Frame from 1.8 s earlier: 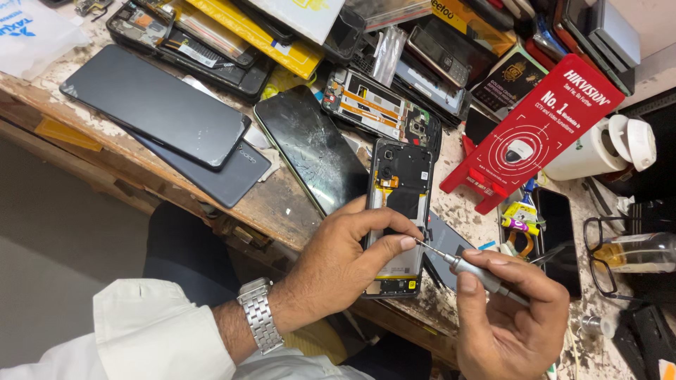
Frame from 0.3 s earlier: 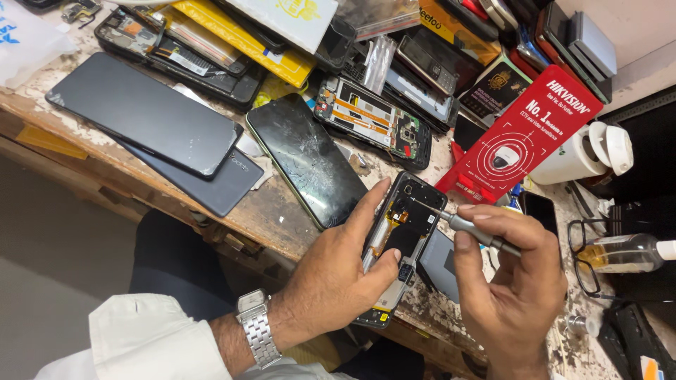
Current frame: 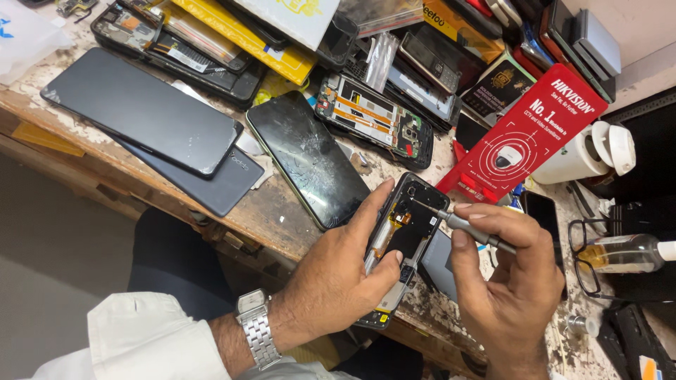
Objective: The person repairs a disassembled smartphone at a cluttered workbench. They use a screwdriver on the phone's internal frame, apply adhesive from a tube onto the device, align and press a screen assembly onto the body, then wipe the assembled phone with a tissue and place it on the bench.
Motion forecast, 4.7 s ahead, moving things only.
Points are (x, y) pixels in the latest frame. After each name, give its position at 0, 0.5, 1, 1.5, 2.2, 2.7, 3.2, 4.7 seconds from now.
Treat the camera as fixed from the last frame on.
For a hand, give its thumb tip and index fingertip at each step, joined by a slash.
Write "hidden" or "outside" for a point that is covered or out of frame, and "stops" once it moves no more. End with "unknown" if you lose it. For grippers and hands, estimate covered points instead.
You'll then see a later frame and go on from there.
opened smartphone with exposed battery: (398, 251) (397, 250) (395, 251) (396, 250) (393, 247) (394, 247) (391, 245) (383, 220)
silver precision screwdriver: (468, 228) (453, 211) (461, 211) (458, 204) (449, 200) (453, 201) (454, 198) (465, 237)
left hand: (396, 259)/(384, 175) (394, 260)/(383, 180) (394, 259)/(382, 177) (397, 251)/(381, 166) (393, 256)/(376, 175) (393, 257)/(374, 175) (392, 252)/(374, 169) (385, 225)/(380, 178)
right hand: (457, 234)/(483, 221) (449, 241)/(447, 210) (462, 224)/(487, 205) (453, 225)/(469, 190) (468, 216)/(501, 217) (447, 210)/(478, 199) (442, 209)/(467, 194) (466, 251)/(477, 245)

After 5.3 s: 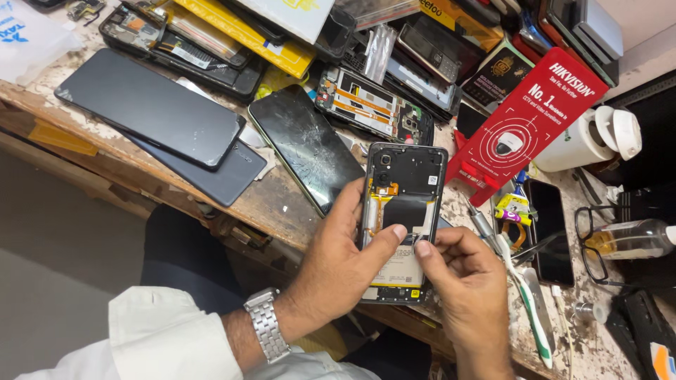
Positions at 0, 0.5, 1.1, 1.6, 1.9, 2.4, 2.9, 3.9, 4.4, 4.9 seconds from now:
opened smartphone with exposed battery: (399, 224) (405, 222) (413, 238) (409, 260) (410, 255) (349, 146) (378, 225) (391, 210) (405, 233) (412, 220)
yellow glue tube: (513, 207) (513, 207) (513, 207) (513, 207) (513, 207) (513, 207) (508, 202) (595, 217) (483, 236) (468, 227)
small blue glue cap: (521, 177) (521, 177) (521, 177) (521, 177) (521, 177) (521, 177) (519, 175) (543, 197) (424, 234) (424, 223)
left hand: (403, 229)/(395, 180) (417, 236)/(393, 178) (416, 231)/(404, 193) (419, 250)/(406, 205) (409, 248)/(397, 208) (346, 132)/(339, 100) (376, 213)/(372, 173) (419, 232)/(417, 198) (432, 238)/(422, 233) (432, 231)/(425, 230)
right hand: (422, 245)/(425, 240) (427, 248)/(427, 240) (435, 227)/(446, 203) (464, 208)/(467, 189) (465, 200)/(473, 183) (496, 289)/(500, 275) (500, 211)/(530, 200) (593, 228)/(582, 223) (498, 251)/(483, 219) (485, 247)/(481, 210)

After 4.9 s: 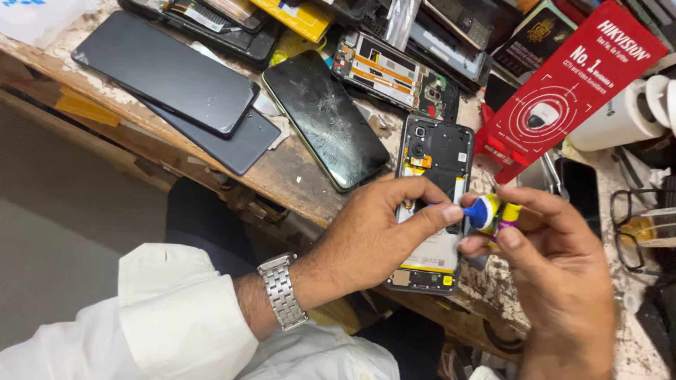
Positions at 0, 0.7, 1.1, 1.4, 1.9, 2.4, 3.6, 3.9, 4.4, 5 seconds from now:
opened smartphone with exposed battery: (430, 204) (425, 232) (427, 242) (441, 260) (443, 258) (442, 254) (438, 232) (441, 232) (437, 217) (435, 203)
yellow glue tube: (492, 213) (505, 251) (551, 227) (517, 199) (499, 188) (512, 189) (534, 193) (532, 196) (521, 207) (513, 219)
small blue glue cap: (444, 209) (455, 247) hidden hidden hidden hidden hidden hidden hidden hidden
left hand: (452, 216)/(443, 214) (451, 241)/(432, 247) (450, 257)/(432, 261) (468, 292)/(443, 286) (470, 289)/(441, 285) (466, 283)/(445, 282) (459, 249)/(442, 255) (464, 247)/(447, 254) (460, 228)/(446, 233) (451, 209)/(441, 218)
right hand: (508, 234)/(506, 194) (508, 263)/(529, 221) (538, 244)/(567, 208) (500, 214)/(530, 172) (488, 205)/(513, 166) (500, 200)/(527, 166) (525, 203)/(547, 171) (524, 205)/(546, 173) (512, 213)/(532, 186) (504, 226)/(524, 196)

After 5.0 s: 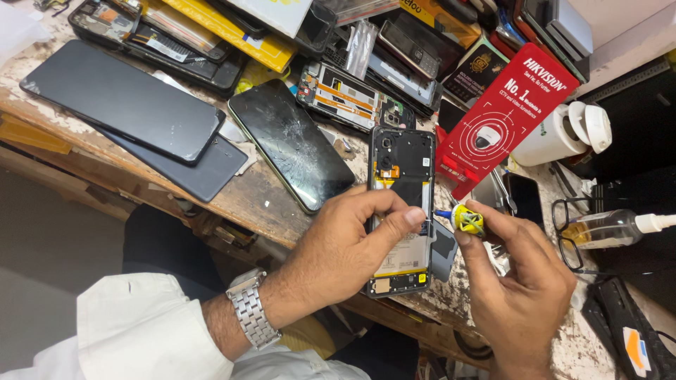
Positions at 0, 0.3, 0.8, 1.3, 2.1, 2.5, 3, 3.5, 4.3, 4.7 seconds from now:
opened smartphone with exposed battery: (400, 212) (399, 204) (394, 192) (388, 180) (393, 181) (394, 188) (406, 208) (407, 234) (410, 270) (412, 278)
yellow glue tube: (467, 221) (465, 226) (462, 242) (460, 256) (430, 268) (424, 265) (429, 262) (425, 254) (428, 242) (432, 232)
small blue glue cap: hidden hidden hidden hidden (411, 187) (411, 198) (409, 225) (399, 257) (403, 304) (406, 313)
left hand: (414, 216)/(406, 227) (414, 208)/(409, 219) (407, 192)/(405, 207) (400, 177)/(401, 195) (404, 174)/(410, 199) (404, 187)/(415, 211) (399, 208)/(419, 237) (388, 235)/(409, 265) (398, 284)/(409, 310) (401, 295)/(405, 322)
right hand: (462, 231)/(477, 202) (461, 238)/(476, 207) (460, 257)/(471, 225) (461, 272)/(470, 239) (436, 284)/(440, 250) (424, 281)/(431, 246) (427, 274)/(436, 241) (426, 269)/(435, 235) (428, 257)/(436, 224) (432, 245)/(442, 214)

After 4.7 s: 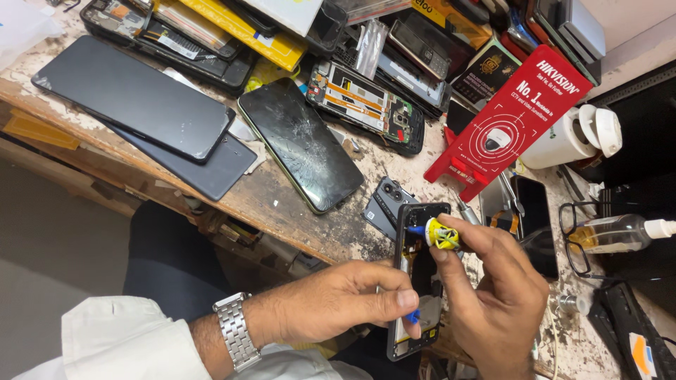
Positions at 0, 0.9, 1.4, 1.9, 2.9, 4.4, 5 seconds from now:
opened smartphone with exposed battery: (419, 281) (418, 279) (420, 277) (412, 240) (413, 234) (406, 226) (403, 225)
yellow glue tube: (440, 234) (455, 217) (490, 215) (496, 274) (487, 268) (468, 271) (466, 276)
small blue glue cap: (413, 316) (414, 316) (419, 310) (416, 254) (421, 250) (412, 237) (413, 231)
left hand: (408, 297)/(412, 324) (412, 300)/(412, 329) (416, 295)/(421, 311) (424, 269)/(426, 262) (426, 265)/(425, 258) (422, 252)/(425, 250) (423, 243)/(424, 244)
right hand: (440, 248)/(451, 217) (451, 229)/(464, 198) (485, 230)/(504, 201) (490, 294)/(510, 261) (482, 285)/(503, 254) (463, 293)/(478, 257) (459, 294)/(483, 263)

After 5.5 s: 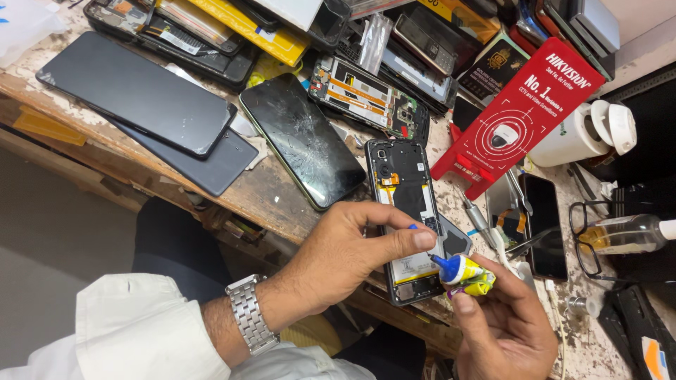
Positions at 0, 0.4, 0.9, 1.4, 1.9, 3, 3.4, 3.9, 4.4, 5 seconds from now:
opened smartphone with exposed battery: (407, 222) (406, 222) (404, 222) (346, 164) (341, 182) (364, 218) (397, 238) (393, 238) stops
yellow glue tube: (468, 273) (467, 276) (496, 274) (502, 267) (514, 264) stops
small blue glue cap: (416, 229) (417, 231) (462, 244) (475, 239) hidden hidden hidden hidden hidden hidden
small black SIM tray: hidden hidden hidden (411, 221) (411, 221) (427, 217) (432, 257) (430, 240) (414, 246) (413, 255)
left hand: (427, 241)/(427, 243) (428, 245)/(434, 242) (431, 265)/(437, 206) (352, 155)/(325, 84) (348, 186)/(310, 103) (379, 222)/(389, 187) (417, 259)/(421, 247) (415, 251)/(412, 249) (404, 250)/(401, 253) (406, 248)/(404, 254)
right hand: (460, 293)/(486, 261) (460, 295)/(482, 262) (493, 295)/(521, 269) (480, 273)/(503, 250) (421, 213)/(422, 199) (435, 221)/(442, 212) (444, 267)/(445, 254) (442, 248)/(446, 237) (455, 248)/(457, 235) (423, 273)/(428, 252)

